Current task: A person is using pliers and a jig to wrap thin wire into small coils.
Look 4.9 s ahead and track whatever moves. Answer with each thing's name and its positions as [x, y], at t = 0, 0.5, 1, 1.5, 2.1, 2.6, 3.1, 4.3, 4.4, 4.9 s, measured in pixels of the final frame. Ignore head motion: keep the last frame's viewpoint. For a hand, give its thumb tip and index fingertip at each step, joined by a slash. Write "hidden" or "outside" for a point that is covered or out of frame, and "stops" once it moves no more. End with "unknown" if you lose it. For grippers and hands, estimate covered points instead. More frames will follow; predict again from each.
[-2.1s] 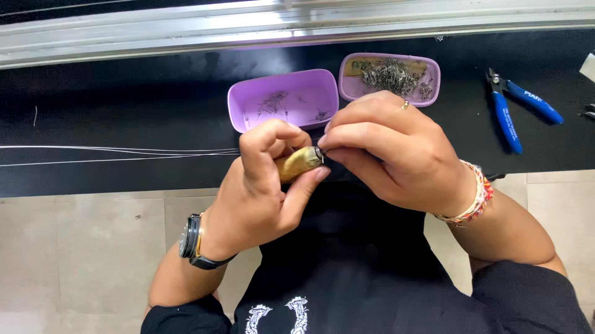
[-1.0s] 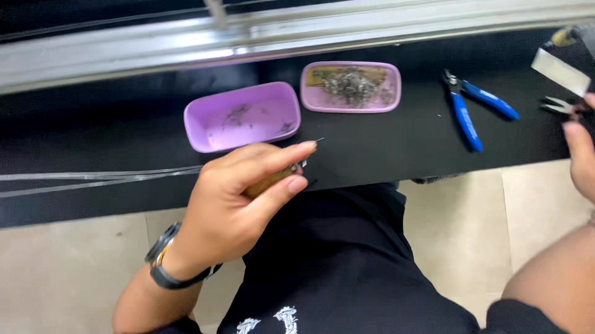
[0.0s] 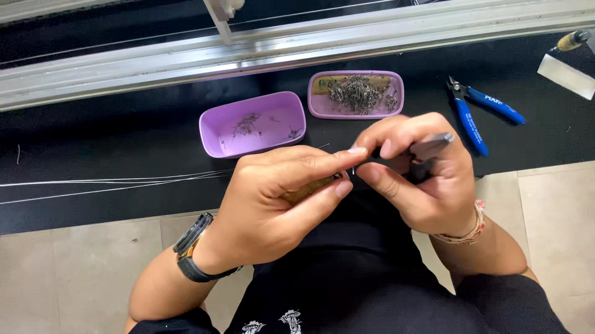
wooden-handled coiling jig: [307, 190] [298, 179] [284, 168] [279, 166] [289, 172] [284, 175] [291, 175] [290, 182] [287, 180] [291, 169]
black-handled flat pliers: [426, 156] [399, 153] [391, 169] [399, 179] [389, 176] [395, 180] [390, 182] [395, 193] [396, 190] [380, 184]
small wire coil: [353, 170] [352, 157] [338, 139] [331, 137] [344, 145] [346, 148] [354, 152] [352, 158] [352, 157] [346, 152]
left hand: [347, 184]/[362, 152] [342, 184]/[348, 154] [323, 170]/[334, 135] [322, 165]/[329, 136] [335, 176]/[336, 143] [331, 182]/[333, 149] [339, 184]/[341, 153] [339, 184]/[325, 121] [333, 184]/[338, 152] [332, 169]/[336, 151]
right hand: [366, 169]/[392, 152] [385, 164]/[389, 142] [431, 192]/[367, 135] [400, 203]/[391, 138] [386, 199]/[381, 142] [404, 211]/[389, 148] [397, 209]/[382, 151] [402, 217]/[378, 160] [409, 216]/[378, 159] [390, 208]/[374, 155]

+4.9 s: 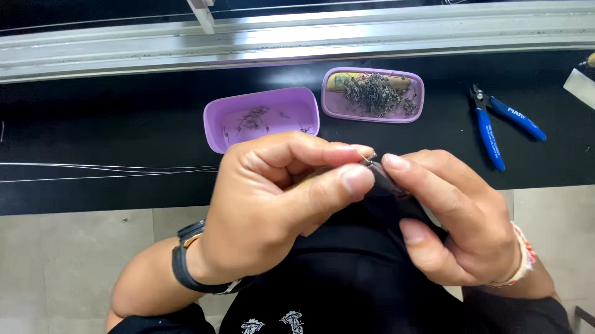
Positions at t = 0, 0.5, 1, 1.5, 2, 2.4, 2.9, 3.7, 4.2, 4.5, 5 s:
wooden-handled coiling jig: [311, 175] [291, 181] [285, 168] [278, 154] [271, 140] [283, 158] [294, 153] [340, 172] hidden hidden hidden
black-handled flat pliers: [402, 197] [442, 201] [394, 257] [376, 255] [424, 173] [402, 183] [471, 156] [549, 190] [482, 211] [474, 210] [459, 211]
blue-handled wire cutters: [496, 118] [496, 118] [496, 118] [496, 118] [496, 118] [496, 118] [496, 118] [501, 149] [458, 174] stops
small wire coil: [369, 161] [338, 162] [290, 281] [308, 269] [327, 115] [355, 134] [358, 133] [394, 154] [399, 180] hidden hidden
left hand: [358, 179]/[362, 159] [346, 196]/[341, 160] [297, 287]/[299, 264] [294, 281]/[307, 253] [324, 140]/[328, 114] [347, 158]/[353, 134] [350, 153]/[355, 134] [385, 161]/[386, 157] [393, 180]/[395, 181] [392, 182]/[397, 180] [392, 181]/[392, 178]
right hand: [409, 223]/[397, 166] [445, 231]/[414, 169] [407, 245]/[370, 256] [391, 235]/[346, 248] [429, 197]/[421, 133] [408, 210]/[399, 140] [452, 157]/[457, 124] [501, 184]/[532, 156] [478, 218]/[476, 180] [471, 213]/[468, 178] [458, 191]/[468, 178]

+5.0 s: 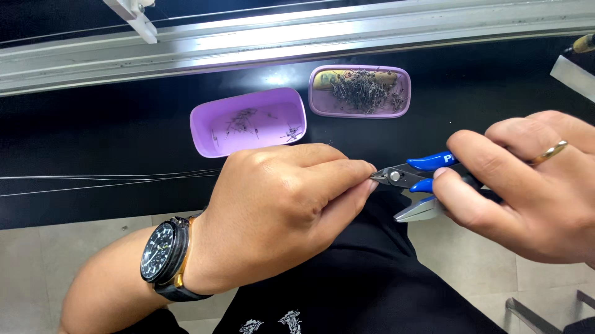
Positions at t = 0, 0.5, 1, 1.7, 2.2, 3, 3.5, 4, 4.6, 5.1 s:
wooden-handled coiling jig: hidden hidden hidden [149, 112] [120, 132] stops
black-handled flat pliers: [433, 207] [497, 125] [492, 117] [497, 114] stops
blue-handled wire cutters: [428, 173] [474, 103] [476, 109] [480, 105] stops
adhesive bandage: [574, 79] [574, 79] [574, 79] [562, 70] outside [425, 153] [392, 155] [395, 145] [402, 163] [453, 160]
blue and white bandage wrapper: hidden hidden hidden hidden hidden hidden hidden hidden [364, 153] [382, 156]
left hand: [369, 180]/[370, 176] [299, 133]/[299, 127] [225, 127]/[223, 110] [138, 135]/[145, 103] [187, 176]/[172, 161] [402, 159]/[411, 146] [358, 132]/[365, 140] [380, 143]/[389, 139] [382, 160]/[396, 149] [400, 165]/[411, 153]
right hand: [437, 184]/[445, 171] [474, 131]/[487, 104] [487, 128]/[507, 99] [587, 90]/[570, 65] outside [422, 151]/[428, 127] [594, 229]/[557, 234] unknown

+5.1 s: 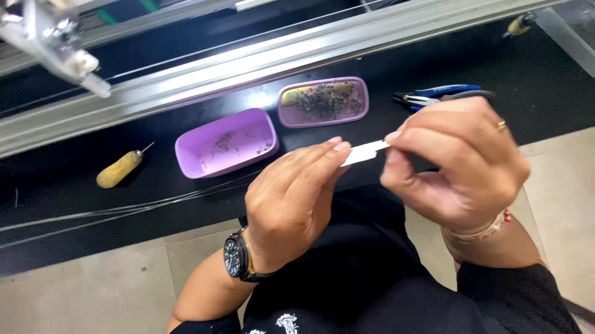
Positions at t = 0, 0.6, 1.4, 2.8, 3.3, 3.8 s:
adhesive bandage: [370, 149] outside outside [291, 153] [351, 142] [374, 138]
blue and white bandage wrapper: [353, 159] [477, 126] [560, 10] stops
left hand: [341, 162]/[346, 149] [479, 128]/[509, 123] outside [286, 155]/[289, 151] [340, 144]/[333, 134] [364, 143]/[356, 134]
right hand: [391, 136]/[391, 139] outside outside outside [546, 76]/[560, 64] [380, 155]/[422, 133]

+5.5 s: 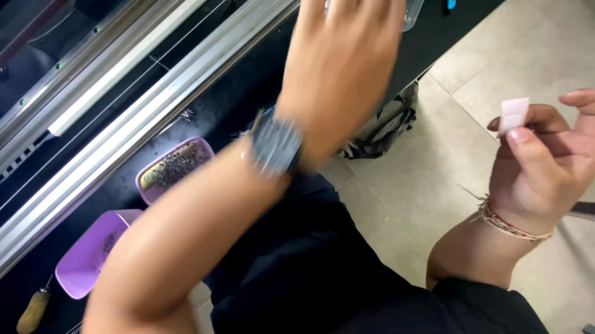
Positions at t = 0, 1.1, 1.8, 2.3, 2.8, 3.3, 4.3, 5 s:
adhesive bandage: [513, 115] [246, 170] [118, 243] [120, 267] [93, 266] [82, 273] [159, 331] [133, 328]
right hand: [511, 129]/[562, 99] [263, 175]/[262, 129] [152, 235]/[143, 179] [167, 237]/[161, 194] [139, 280]/[145, 297] [122, 276]/[103, 296] [179, 306]/[135, 289] outside

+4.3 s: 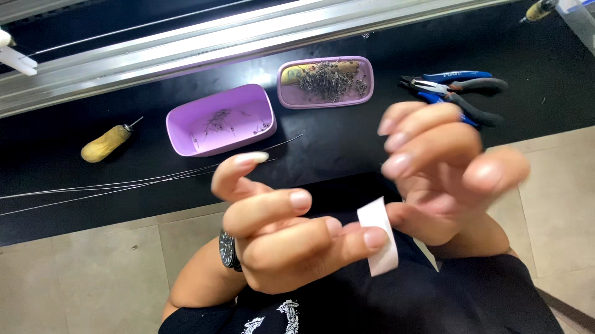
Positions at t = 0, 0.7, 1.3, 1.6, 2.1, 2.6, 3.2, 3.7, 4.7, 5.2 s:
adhesive bandage: [377, 237] [362, 220] [363, 228] [363, 232] [363, 235] [357, 226] [350, 220] [344, 216] [331, 213] [327, 214]
left hand: [381, 232]/[362, 233] [367, 227]/[367, 226] [362, 224]/[360, 230] [359, 231]/[355, 236] [339, 240]/[355, 239] [358, 232]/[332, 253] [352, 221]/[368, 256] [344, 230]/[357, 269] [333, 205]/[308, 259] [341, 208]/[299, 232]
right hand: [390, 222]/[466, 186] [391, 235]/[386, 254] [392, 235]/[386, 259] [391, 242]/[386, 258] [390, 240]/[392, 257] [380, 229]/[381, 236] [360, 239]/[344, 217] [366, 261]/[351, 244] [335, 200]/[329, 199] [331, 223]/[330, 219]

